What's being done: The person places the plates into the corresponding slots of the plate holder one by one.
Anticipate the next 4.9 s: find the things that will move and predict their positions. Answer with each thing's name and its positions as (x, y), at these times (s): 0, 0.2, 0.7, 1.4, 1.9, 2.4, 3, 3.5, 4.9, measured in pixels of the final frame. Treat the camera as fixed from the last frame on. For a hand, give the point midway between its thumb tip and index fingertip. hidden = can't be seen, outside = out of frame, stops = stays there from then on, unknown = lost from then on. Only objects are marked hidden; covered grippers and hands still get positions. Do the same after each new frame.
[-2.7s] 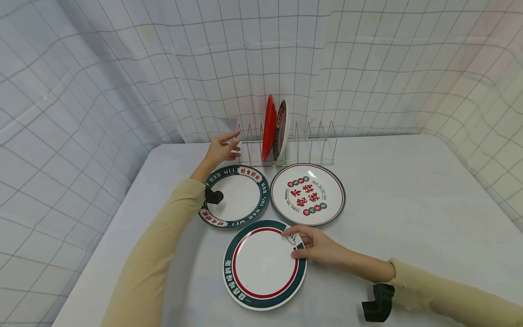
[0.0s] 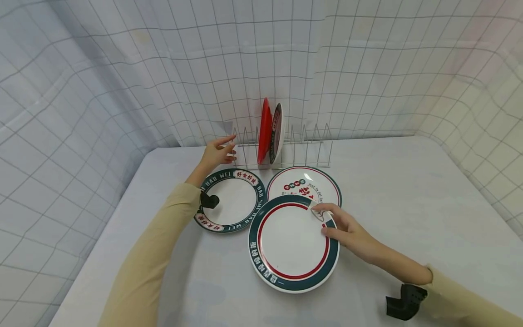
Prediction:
teal-rimmed plate with red ring: (293, 243) (303, 231) (326, 204) (335, 169) (324, 148) (317, 136) (310, 129) (305, 125) (292, 129)
right hand: (308, 218) (317, 209) (342, 188) (349, 156) (337, 136) (328, 126) (317, 117) (309, 113) (286, 114)

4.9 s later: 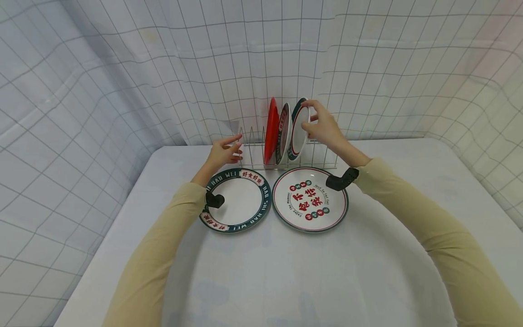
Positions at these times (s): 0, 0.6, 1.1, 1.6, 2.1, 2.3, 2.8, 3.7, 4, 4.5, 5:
right hand: (294, 114) (289, 118) (288, 118) (289, 118) (298, 119) (303, 122) (318, 138) (334, 171) (331, 179) (327, 186) (326, 190)

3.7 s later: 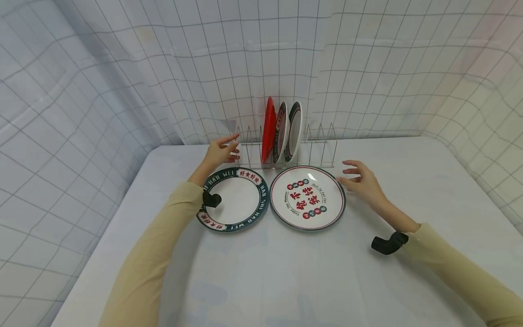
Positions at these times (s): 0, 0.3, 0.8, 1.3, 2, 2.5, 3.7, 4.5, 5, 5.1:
white plate with red Chinese characters: (307, 198) (307, 198) (307, 198) (308, 199) (308, 200) (307, 200) (308, 201) (312, 200) (326, 196) (329, 194)
right hand: (332, 170) (328, 179) (325, 185) (324, 190) (323, 188) (321, 189) (327, 191) (331, 190) (347, 186) (351, 184)

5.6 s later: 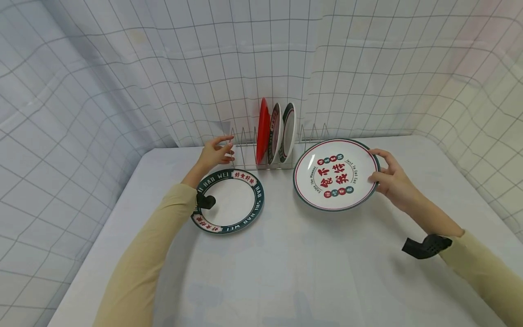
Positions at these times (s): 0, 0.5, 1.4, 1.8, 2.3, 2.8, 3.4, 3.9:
white plate with red Chinese characters: (337, 174) (341, 146) (331, 126) (327, 123) (320, 120) (313, 118) (307, 119) (303, 129)
right hand: (358, 164) (364, 137) (350, 114) (342, 109) (331, 101) (319, 96) (306, 96) (299, 105)

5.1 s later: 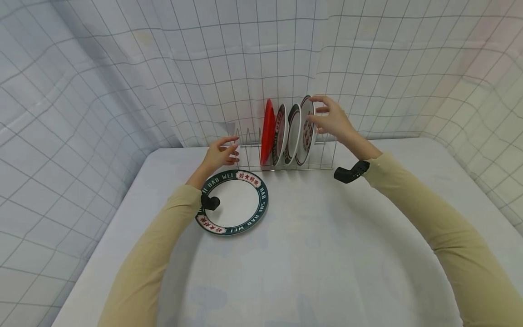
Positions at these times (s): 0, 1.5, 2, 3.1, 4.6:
right hand: (300, 107) (309, 136) (293, 163) (258, 184) (248, 189)

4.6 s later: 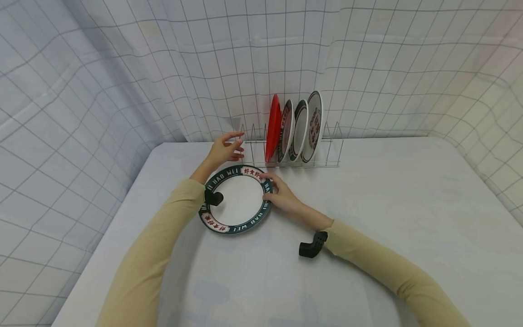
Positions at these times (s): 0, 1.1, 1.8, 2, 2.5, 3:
teal-rimmed HAO SHI HAO WEI plate: (236, 199) (246, 205) (264, 206) (272, 204) (308, 201) (343, 192)
right hand: (253, 185) (264, 191) (279, 189) (288, 188) (325, 184) (364, 175)

